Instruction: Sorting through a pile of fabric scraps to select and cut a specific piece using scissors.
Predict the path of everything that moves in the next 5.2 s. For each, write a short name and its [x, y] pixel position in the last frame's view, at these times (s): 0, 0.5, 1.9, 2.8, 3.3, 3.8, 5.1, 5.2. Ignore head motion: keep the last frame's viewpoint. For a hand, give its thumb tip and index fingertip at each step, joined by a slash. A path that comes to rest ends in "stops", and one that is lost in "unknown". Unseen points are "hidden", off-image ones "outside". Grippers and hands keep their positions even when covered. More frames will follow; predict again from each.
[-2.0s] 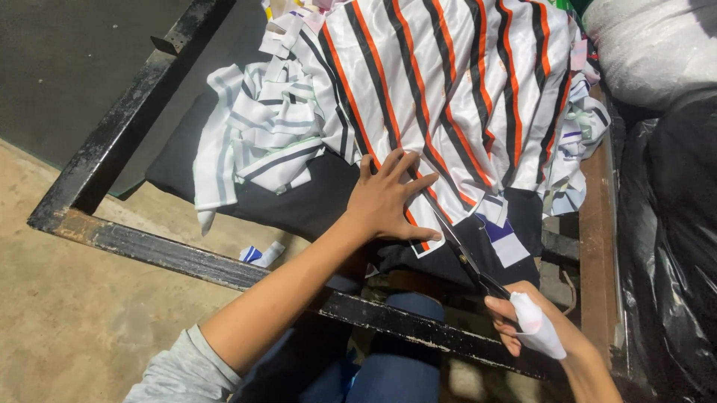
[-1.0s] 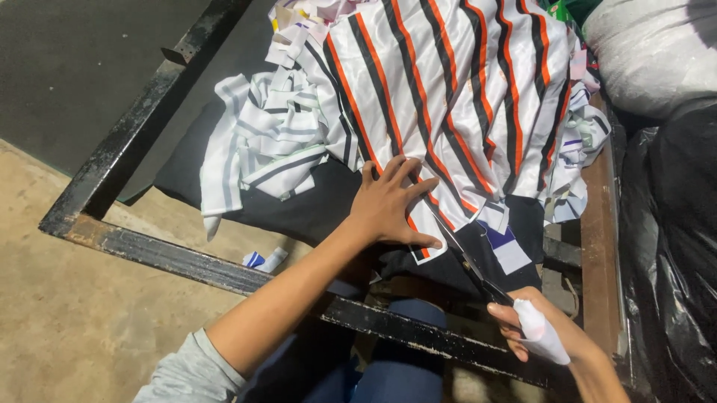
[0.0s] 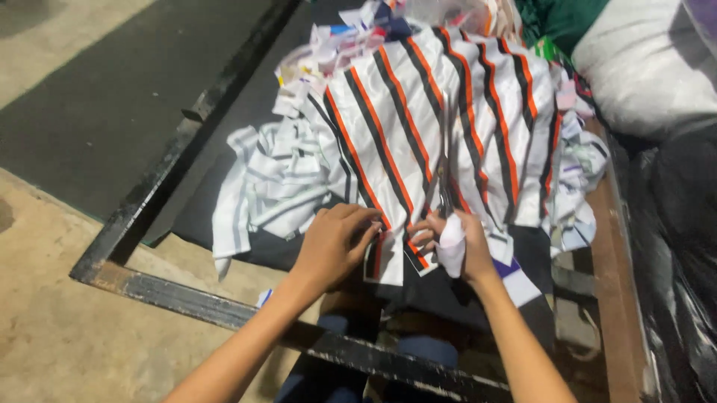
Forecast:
large black scissors: [444, 185] [462, 181] [468, 183] [465, 170] [463, 171] [462, 169] [407, 313] [405, 309]
white fabric with orange and black stripes: [437, 146] [454, 133] [452, 122] [456, 127] [453, 127] [454, 125] [453, 142] [453, 143]
left hand: [378, 230]/[381, 218] [425, 123]/[396, 84] [380, 205]/[387, 174] [373, 194]/[388, 187] [378, 188]/[374, 172] [380, 186]/[371, 179] [350, 258]/[370, 255] [363, 254]/[368, 255]
right hand: [425, 215]/[426, 225] [442, 206]/[444, 216] [440, 205]/[440, 216] [436, 201]/[440, 220] [438, 204]/[447, 225] [439, 201]/[446, 224] [430, 345]/[424, 386] [426, 344]/[418, 380]

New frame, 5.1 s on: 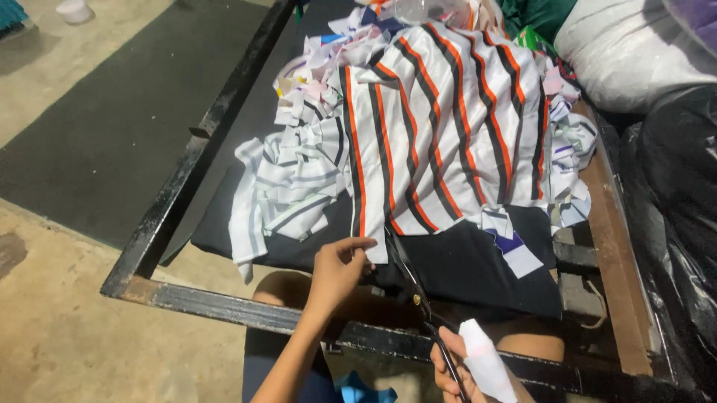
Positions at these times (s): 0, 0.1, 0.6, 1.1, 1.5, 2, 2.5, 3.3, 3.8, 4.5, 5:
large black scissors: [418, 299] [415, 294] [411, 293] [417, 273] [418, 274] [419, 274] [420, 273] [427, 275] [422, 274] [421, 267] [422, 265]
left hand: [359, 249]/[378, 245] [371, 244]/[376, 245] [377, 251]/[378, 251] [383, 254]/[387, 249] [386, 256]/[389, 248] [384, 256]/[387, 247] [384, 256]/[387, 248] [393, 190]/[396, 219] [397, 208]/[393, 212] [393, 206]/[386, 204] [401, 212]/[395, 207]
right hand: [442, 326]/[440, 364] [438, 325]/[433, 358] [425, 323]/[429, 362] [434, 310]/[435, 343] [431, 314]/[433, 348] [432, 317]/[435, 349] [427, 317]/[438, 350] [439, 320]/[444, 354] [429, 324]/[439, 351] [437, 317]/[437, 343] [439, 311]/[436, 343]

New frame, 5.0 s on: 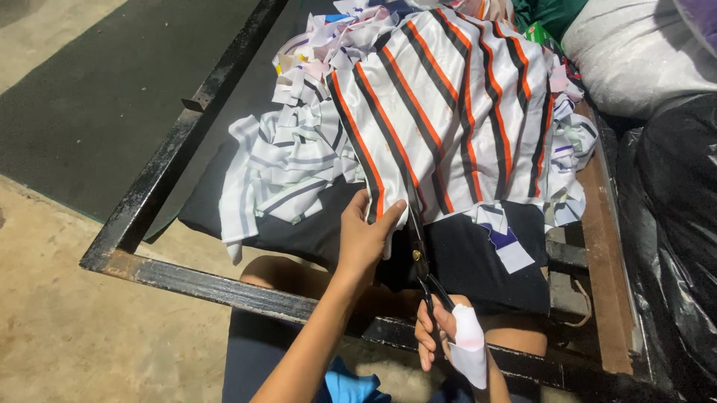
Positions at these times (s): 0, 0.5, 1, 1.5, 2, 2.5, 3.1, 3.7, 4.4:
large black scissors: [419, 255] [420, 255] [420, 253] [412, 257] [490, 279] [479, 185] [450, 268] [413, 240] [403, 237]
left hand: [402, 200]/[396, 194] [404, 202]/[398, 191] [405, 202]/[398, 192] [353, 176]/[348, 170] [452, 286]/[433, 237] [401, 189]/[393, 157] [394, 204]/[379, 144] [391, 215]/[364, 145] [391, 217]/[362, 146]
right hand: [433, 302]/[428, 333] [434, 303]/[428, 333] [424, 302]/[431, 331] [431, 301]/[432, 332] [515, 345]/[504, 364] [465, 219]/[452, 244] [475, 299]/[481, 333] [427, 268]/[436, 298] [413, 268]/[421, 298]

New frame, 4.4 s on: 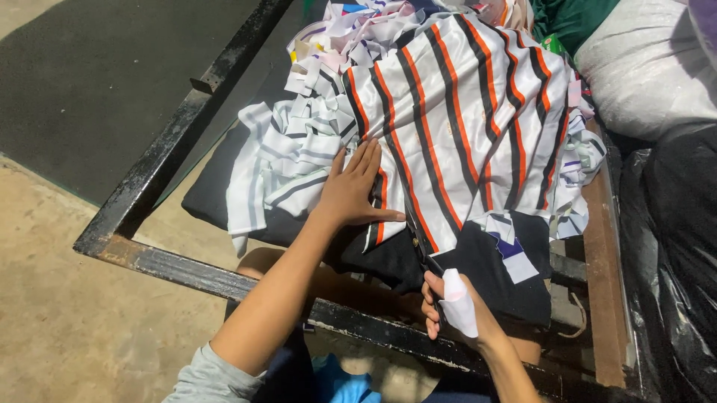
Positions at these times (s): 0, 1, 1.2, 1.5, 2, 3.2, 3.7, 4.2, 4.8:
large black scissors: [417, 241] [415, 241] [414, 240] [415, 240] [415, 239] [411, 234] [409, 231] stops
left hand: [403, 218]/[379, 143] [402, 222]/[379, 146] [401, 222]/[379, 146] [401, 222]/[379, 146] [400, 224]/[379, 147] [399, 227]/[379, 149] [399, 227]/[379, 148] [399, 229]/[380, 149] [401, 233]/[379, 154]
right hand: [425, 272]/[431, 303] [421, 268]/[427, 302] [419, 268]/[427, 302] [420, 268]/[427, 301] [421, 266]/[427, 301] [411, 265]/[430, 298] [408, 261]/[422, 294] [413, 254]/[420, 289] [407, 253]/[415, 288]

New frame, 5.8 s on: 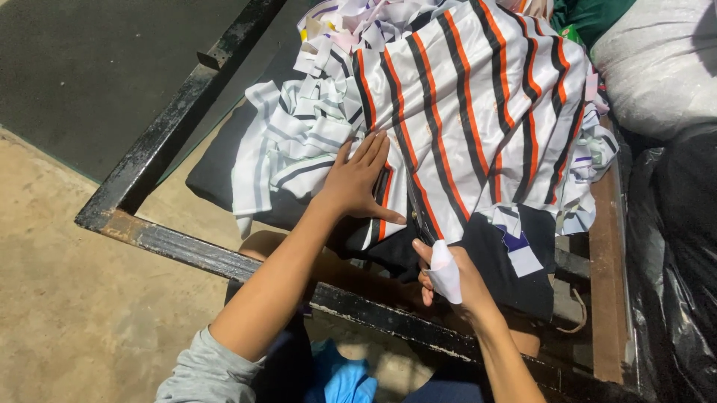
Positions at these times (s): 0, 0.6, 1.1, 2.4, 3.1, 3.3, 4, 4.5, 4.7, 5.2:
large black scissors: [417, 215] [420, 214] [421, 208] [427, 217] [558, 225] [513, 195] [495, 186] [509, 189] [487, 209] [453, 261]
white fabric with orange and black stripes: [467, 115] [467, 115] [467, 115] [465, 115] [480, 142] [480, 133] [491, 127] [490, 129] [486, 130] [486, 134]
left hand: [406, 226]/[388, 142] [406, 228]/[388, 142] [405, 229]/[388, 143] [400, 237]/[388, 148] [451, 244]/[451, 237] [436, 181]/[411, 142] [424, 174]/[431, 166] [420, 190]/[424, 169] [421, 210]/[425, 151] [413, 203]/[415, 147]
right hand: [413, 243]/[425, 278] [416, 242]/[434, 277] [417, 237]/[435, 273] [444, 246]/[450, 278] [539, 267]/[517, 284] [486, 216]/[482, 227] [469, 207]/[462, 216] [478, 209]/[474, 220] [471, 243]/[469, 261] [475, 293]/[475, 324]

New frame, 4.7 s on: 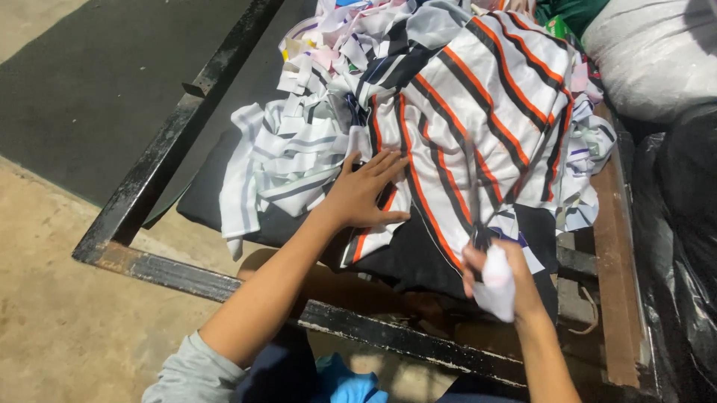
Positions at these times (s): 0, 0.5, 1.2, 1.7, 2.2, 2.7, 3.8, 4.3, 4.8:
large black scissors: [476, 213] [448, 268] [429, 240] [429, 247] [426, 250] [424, 250] [432, 259] stops
left hand: [410, 218]/[410, 158] [402, 212]/[400, 155] [402, 198]/[379, 187] [399, 200]/[379, 184] [397, 203]/[368, 216] [395, 200]/[371, 216] [406, 209]/[389, 222] stops
right hand: [463, 249]/[463, 267] [472, 300]/[475, 332] [438, 269]/[446, 300] [447, 275]/[448, 309] [436, 278]/[439, 314] [435, 278]/[439, 314] [440, 298]/[447, 331] stops

